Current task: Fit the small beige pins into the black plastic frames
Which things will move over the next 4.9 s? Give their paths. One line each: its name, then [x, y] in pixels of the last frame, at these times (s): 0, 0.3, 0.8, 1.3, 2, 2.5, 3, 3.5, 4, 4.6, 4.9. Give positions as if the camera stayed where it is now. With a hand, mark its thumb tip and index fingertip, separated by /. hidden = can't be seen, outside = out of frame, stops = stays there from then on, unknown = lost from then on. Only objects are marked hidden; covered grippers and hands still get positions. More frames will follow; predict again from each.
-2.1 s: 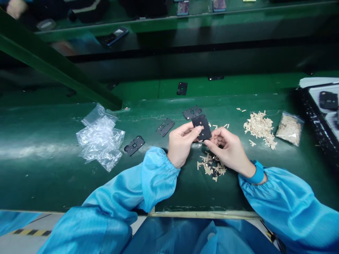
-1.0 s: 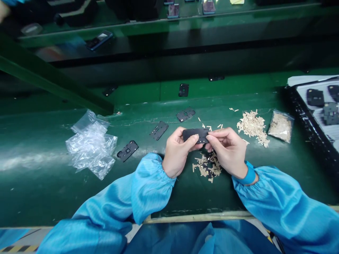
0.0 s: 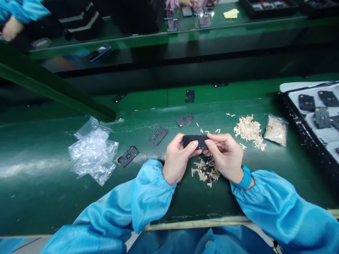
black plastic frame: [195, 142] [194, 140] [249, 93] stops
black plastic frame: [190, 96] [190, 96] [196, 93] [188, 92] [201, 126] [186, 138] [194, 143] [195, 145] [188, 139] stops
small beige pin: hidden hidden hidden hidden hidden hidden [211, 154] [205, 144] [200, 143] stops
left hand: [199, 141]/[190, 143] [199, 139]/[193, 139] [197, 104]/[196, 103] [185, 98]/[185, 99] [205, 124]/[203, 125] [191, 135]/[191, 133] [199, 146]/[199, 141] [202, 153]/[200, 144] [199, 144]/[194, 137] [197, 143]/[192, 135] [197, 143]/[192, 136]
right hand: [206, 144]/[207, 139] [201, 138]/[206, 140] [207, 133]/[204, 138] [212, 133]/[211, 136] [216, 129]/[215, 132] [212, 160]/[211, 159] [208, 159]/[210, 154] [203, 147]/[208, 142] [200, 145]/[204, 142] [199, 144]/[206, 137] [199, 145]/[206, 139]

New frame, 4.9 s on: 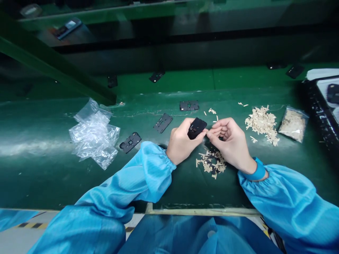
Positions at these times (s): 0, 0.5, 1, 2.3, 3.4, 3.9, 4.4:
small beige pin: [207, 131] [208, 131] [206, 132] [207, 129] [208, 138] [211, 131] [210, 133]
left hand: [204, 132]/[199, 124] [205, 132]/[203, 123] [204, 132]/[204, 121] [205, 129]/[201, 124] [208, 142]/[201, 120] [202, 122]/[202, 120] [205, 127]/[202, 125]
right hand: [207, 134]/[215, 129] [208, 134]/[215, 129] [207, 135]/[214, 131] [211, 134]/[209, 133] [210, 139]/[213, 146] [212, 134]/[218, 135] [211, 136]/[217, 139]

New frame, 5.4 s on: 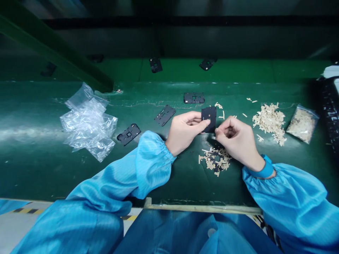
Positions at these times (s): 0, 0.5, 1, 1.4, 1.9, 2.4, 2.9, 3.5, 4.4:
right hand: [215, 132]/[222, 135] [215, 131]/[220, 134] [215, 128]/[219, 132] [224, 119]/[224, 125] [218, 126]/[220, 129] [218, 127]/[221, 131] [218, 130]/[218, 133] [223, 133]/[221, 133] [224, 124]/[220, 133]

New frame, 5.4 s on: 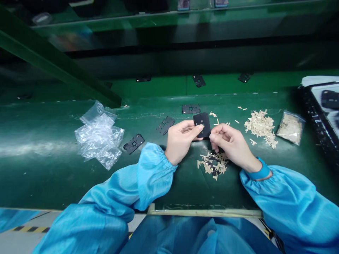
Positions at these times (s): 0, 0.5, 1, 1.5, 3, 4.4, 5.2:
black plastic frame: [202, 125] [213, 110] [259, 74] stops
black plastic frame: [143, 79] [143, 79] [165, 81] [183, 82] [203, 129] [201, 127] [201, 126]
left hand: [205, 126]/[203, 125] [201, 122]/[201, 121] [162, 81]/[164, 76] [181, 90]/[183, 87] [209, 138]/[208, 125] [207, 132]/[202, 127] [210, 132]/[205, 124]
right hand: [208, 135]/[212, 137] [214, 117]/[218, 120] [224, 112]/[221, 116] [223, 112]/[221, 117] [215, 137]/[218, 141] [211, 136]/[212, 138] [214, 135]/[214, 136]

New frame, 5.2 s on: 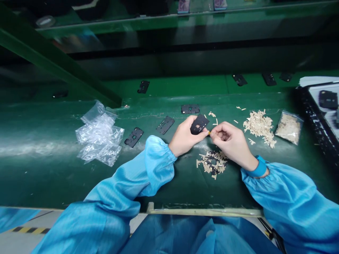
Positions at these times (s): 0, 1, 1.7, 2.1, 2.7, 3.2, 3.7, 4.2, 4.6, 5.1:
black plastic frame: [199, 125] [199, 125] [196, 121] [194, 119] [196, 120] [194, 120] [203, 125] stops
small beige pin: [209, 133] [209, 131] [208, 126] [215, 124] [212, 136] [214, 129] [213, 131] [210, 135] hidden hidden
left hand: [208, 132]/[203, 124] [208, 132]/[203, 124] [208, 126]/[201, 121] [208, 130]/[198, 116] [210, 132]/[200, 117] [199, 120]/[190, 114] [206, 129]/[200, 122] [206, 127]/[196, 125] [206, 129]/[195, 129] [205, 130]/[196, 130]
right hand: [213, 135]/[213, 136] [212, 136]/[208, 135] [207, 133]/[208, 133] [217, 127]/[215, 126] [213, 135]/[215, 139] [214, 130]/[217, 133] [213, 133]/[217, 133] [211, 138]/[215, 138] [211, 140]/[214, 140] [210, 140]/[212, 141]

